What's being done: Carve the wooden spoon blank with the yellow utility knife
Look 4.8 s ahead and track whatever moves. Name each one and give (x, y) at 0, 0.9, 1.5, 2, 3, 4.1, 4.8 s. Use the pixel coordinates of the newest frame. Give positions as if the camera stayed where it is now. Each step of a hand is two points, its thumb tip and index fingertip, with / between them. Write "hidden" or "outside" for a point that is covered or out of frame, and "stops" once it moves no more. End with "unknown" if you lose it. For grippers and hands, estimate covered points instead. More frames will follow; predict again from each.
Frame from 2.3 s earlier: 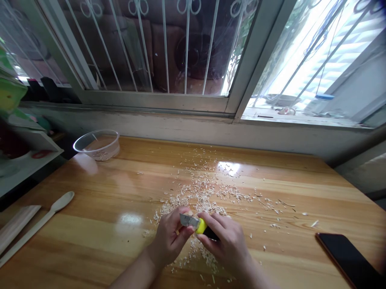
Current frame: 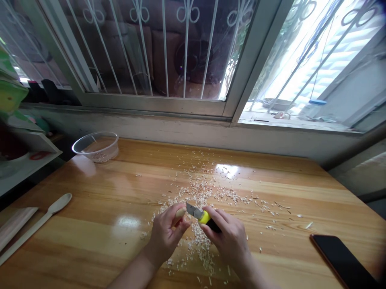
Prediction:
yellow and black utility knife: (205, 218) (202, 223) (200, 225) (202, 223) (208, 216) (196, 234) (196, 232)
rough wooden spoon blank: (179, 218) (179, 222) (180, 224) (179, 223) (171, 234) (179, 226) (181, 226)
left hand: (186, 219)/(187, 211) (189, 221)/(188, 223) (189, 224)/(190, 212) (188, 221)/(187, 223) (174, 199)/(180, 225) (188, 233)/(187, 229) (190, 236)/(191, 232)
right hand: (204, 223)/(204, 209) (198, 230)/(200, 213) (196, 232)/(198, 215) (199, 229)/(199, 215) (207, 220)/(206, 213) (192, 242)/(192, 225) (193, 243)/(193, 226)

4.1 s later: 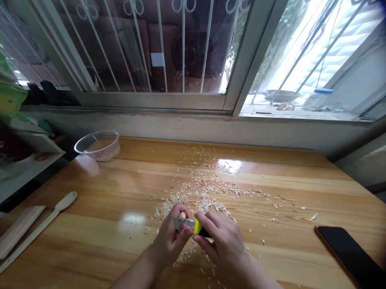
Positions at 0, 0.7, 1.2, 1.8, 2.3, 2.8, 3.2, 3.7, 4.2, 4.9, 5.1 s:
yellow and black utility knife: (198, 227) (198, 226) (200, 224) (198, 223) (198, 222) (198, 222) (196, 221) (220, 195) (216, 201) (202, 216) (203, 214)
rough wooden spoon blank: (182, 220) (183, 220) (183, 219) (182, 218) (182, 215) (182, 214) (181, 213) (180, 233) (184, 227) (182, 219) (183, 215)
left hand: (190, 227)/(189, 223) (192, 230)/(193, 226) (191, 223)/(191, 224) (189, 221)/(189, 219) (191, 219)/(188, 217) (192, 218)/(187, 216) (192, 212)/(186, 213) (180, 201)/(191, 214) (186, 202)/(191, 207) (191, 213)/(189, 216) (191, 210)/(187, 219)
right hand: (194, 235)/(194, 219) (195, 236)/(195, 220) (196, 232)/(196, 215) (195, 231)/(195, 216) (195, 229)/(195, 216) (194, 229)/(195, 216) (193, 229)/(194, 214) (218, 200)/(219, 193) (214, 205)/(214, 197) (199, 223)/(201, 209) (200, 220)/(201, 206)

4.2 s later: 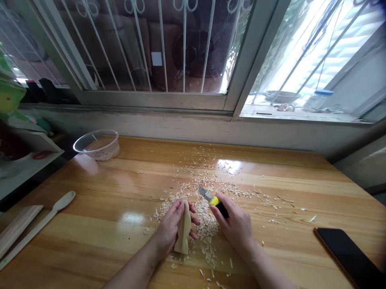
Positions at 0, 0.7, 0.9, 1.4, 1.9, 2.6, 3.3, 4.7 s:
yellow and black utility knife: (215, 201) (202, 217) stops
rough wooden spoon blank: (183, 228) (181, 220) stops
left hand: (186, 202)/(191, 208) (190, 214)/(189, 217) (191, 211)/(186, 220) (193, 213)/(188, 221) (193, 212)/(188, 221) (193, 213)/(189, 221) (191, 215)/(193, 214) (194, 212)/(190, 217)
right hand: (214, 206)/(214, 198) (199, 224)/(200, 210) stops

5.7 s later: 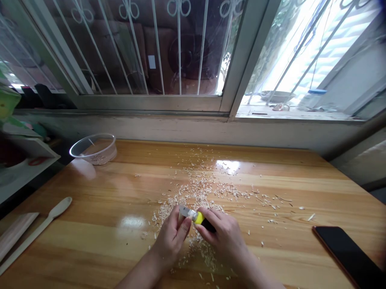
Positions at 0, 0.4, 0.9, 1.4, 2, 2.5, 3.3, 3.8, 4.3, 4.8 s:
yellow and black utility knife: (200, 218) (199, 221) (199, 221) (199, 218) (200, 219) (200, 217) (200, 222) (200, 222) (202, 218) (209, 207)
left hand: (189, 217)/(190, 217) (187, 219)/(189, 211) (186, 219)/(185, 204) (188, 216)/(188, 213) (188, 216)/(186, 210) (187, 215)/(188, 214) (187, 222)/(187, 207) (188, 222)/(187, 206) (191, 220)/(191, 219) (192, 219)/(187, 228)
right hand: (198, 223)/(198, 212) (196, 228)/(197, 214) (196, 228)/(197, 214) (197, 225)/(198, 211) (198, 224)/(198, 211) (198, 224)/(199, 211) (196, 228)/(197, 215) (196, 228)/(197, 215) (198, 224)/(199, 211) (207, 212)/(207, 204)

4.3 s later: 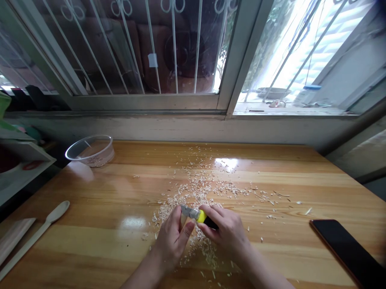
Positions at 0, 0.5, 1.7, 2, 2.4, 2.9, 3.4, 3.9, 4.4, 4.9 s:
yellow and black utility knife: (202, 217) (209, 205) (218, 242) (221, 277) outside outside outside outside (209, 276) outside
rough wooden spoon blank: (184, 222) (185, 220) (183, 265) (185, 281) outside outside outside outside (177, 275) outside
left hand: (191, 220)/(191, 218) (192, 218)/(187, 227) (201, 247)/(194, 253) (210, 281)/(202, 267) (208, 287)/outside outside outside/(194, 274) outside/(187, 258) (190, 273)/(193, 262) outside/(193, 281)
right hand: (198, 223)/(199, 210) (207, 211)/(207, 203) (216, 251)/(209, 243) outside/(213, 264) outside/(212, 267) outside/(212, 271) outside/(206, 283) outside/(203, 279) outside/(200, 268) outside

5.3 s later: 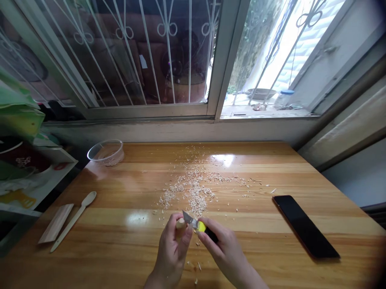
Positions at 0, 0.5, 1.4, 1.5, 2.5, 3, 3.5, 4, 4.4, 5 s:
yellow and black utility knife: (201, 227) (205, 238) (202, 241) (201, 240) (214, 224) (209, 225) (203, 233) (202, 228) (198, 225) (195, 222)
rough wooden spoon blank: (180, 228) (184, 238) (180, 243) (179, 242) (187, 246) (183, 252) (184, 241) (184, 232) (180, 224) (176, 224)
left hand: (191, 226)/(189, 226) (193, 237)/(192, 227) (191, 240)/(187, 239) (190, 240)/(186, 239) (185, 214)/(191, 228) (188, 221)/(193, 232) unknown
right hand: (198, 232)/(195, 228) (201, 245)/(199, 235) (197, 247)/(195, 236) (197, 249)/(195, 239) (211, 228)/(207, 221) (206, 230)/(201, 225) (200, 239)/(199, 226) (200, 236)/(199, 221) (197, 231)/(195, 218) (194, 228)/(192, 216)

